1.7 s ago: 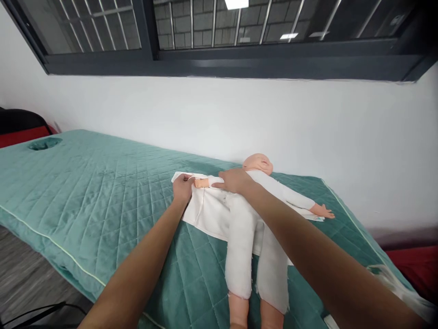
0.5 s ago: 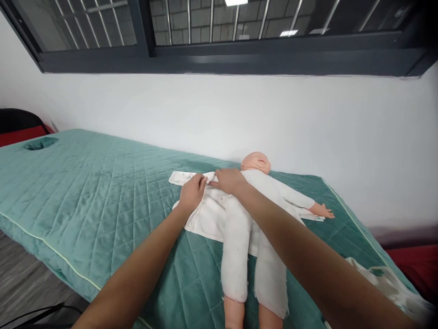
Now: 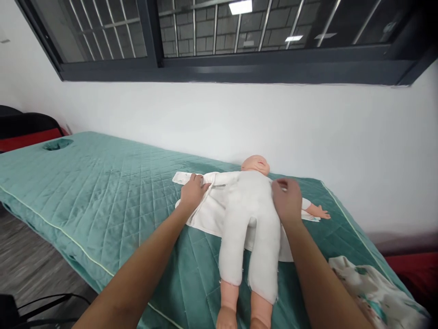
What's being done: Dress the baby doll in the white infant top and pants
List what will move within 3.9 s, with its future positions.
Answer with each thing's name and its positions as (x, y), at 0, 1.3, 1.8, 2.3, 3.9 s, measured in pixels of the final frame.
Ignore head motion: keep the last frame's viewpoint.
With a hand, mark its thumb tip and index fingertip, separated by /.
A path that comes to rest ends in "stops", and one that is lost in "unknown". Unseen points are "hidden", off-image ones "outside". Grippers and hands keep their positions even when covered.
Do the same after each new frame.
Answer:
baby doll: (253, 207) (235, 197) (235, 200) stops
white printed infant top: (220, 208) (248, 205) (253, 211) (236, 203) (237, 207)
left hand: (209, 182)/(203, 178) (232, 168)/(231, 174) (239, 193)/(242, 188) (210, 207)/(204, 198) (238, 227)/(228, 243)
right hand: (272, 180)/(271, 179) (253, 188)/(256, 192) stops

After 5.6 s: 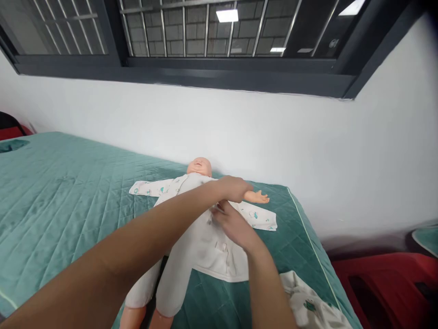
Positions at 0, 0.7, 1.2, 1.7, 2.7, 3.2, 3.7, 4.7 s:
baby doll: (190, 210) (191, 207) (191, 206) (191, 206) (178, 214) stops
white printed infant top: (212, 227) (209, 225) (205, 219) (201, 212) (172, 204) (167, 205) (165, 215) (161, 223)
left hand: (238, 200)/(245, 199) (232, 211)/(235, 207) unknown
right hand: (217, 208)/(213, 208) (260, 205)/(264, 209) unknown

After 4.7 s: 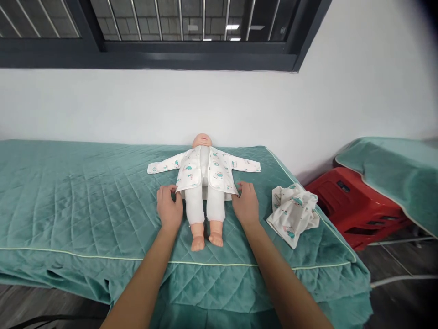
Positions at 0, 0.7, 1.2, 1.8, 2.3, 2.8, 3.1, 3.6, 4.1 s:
white printed infant pants: (294, 212) (294, 212) (294, 212) (285, 212) (268, 216) (237, 210) (197, 220) (201, 219) (213, 201)
left hand: (177, 192)/(178, 188) (190, 184)/(192, 183) (166, 180)/(163, 183) (167, 188)/(165, 186) (180, 202)/(180, 201) (201, 239)/(204, 229) (184, 231)/(188, 219) (128, 241)/(153, 211) unknown
right hand: (236, 194)/(236, 184) (225, 181)/(222, 181) (246, 175)/(245, 174) (278, 201)/(282, 188) (272, 205)/(273, 209) (236, 196)/(225, 209) (224, 199)/(220, 188) (218, 215)/(205, 214) unknown

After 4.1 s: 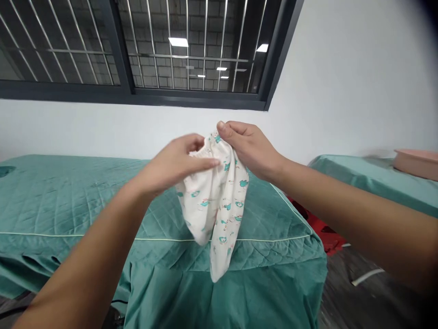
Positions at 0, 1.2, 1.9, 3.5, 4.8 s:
white printed infant pants: (215, 196) (202, 211) (219, 231) (214, 229) (216, 200)
left hand: (224, 162)/(217, 154) (204, 181)/(211, 181) (217, 201)/(222, 200) (220, 216)/(219, 215) (224, 177)/(223, 179)
right hand: (221, 121)/(225, 145) (208, 189)/(205, 193) (216, 188)/(209, 190) (220, 218)/(218, 219) (230, 185)/(227, 181)

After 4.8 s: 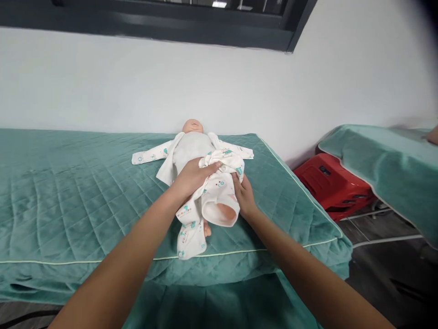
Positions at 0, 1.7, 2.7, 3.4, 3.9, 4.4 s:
white printed infant pants: (211, 196) (192, 200) (195, 199) (209, 217) (212, 226) (210, 226)
right hand: (233, 173)/(227, 165) (186, 177)/(184, 176) (188, 172)/(188, 175) (197, 200)/(197, 195) (203, 204)/(198, 202) (202, 208)/(203, 207)

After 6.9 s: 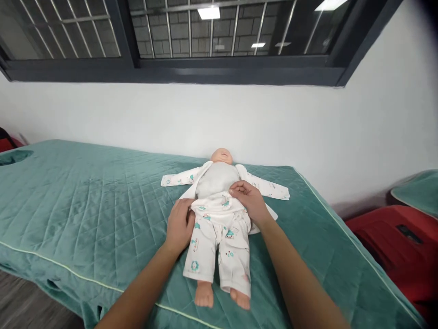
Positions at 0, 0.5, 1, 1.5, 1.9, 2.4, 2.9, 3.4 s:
left hand: (191, 210)/(197, 204) (228, 195)/(218, 196) (219, 189)/(210, 192) (219, 189)/(210, 192) (220, 189)/(211, 192) (218, 187)/(210, 190) (215, 181)/(209, 185) (214, 202)/(212, 201)
right hand: (229, 190)/(231, 190) (228, 190)/(231, 191) (241, 183)/(245, 182) (245, 190)/(247, 178) (244, 196)/(246, 180) (236, 195)/(238, 186) (232, 195)/(230, 192) (223, 209)/(229, 206)

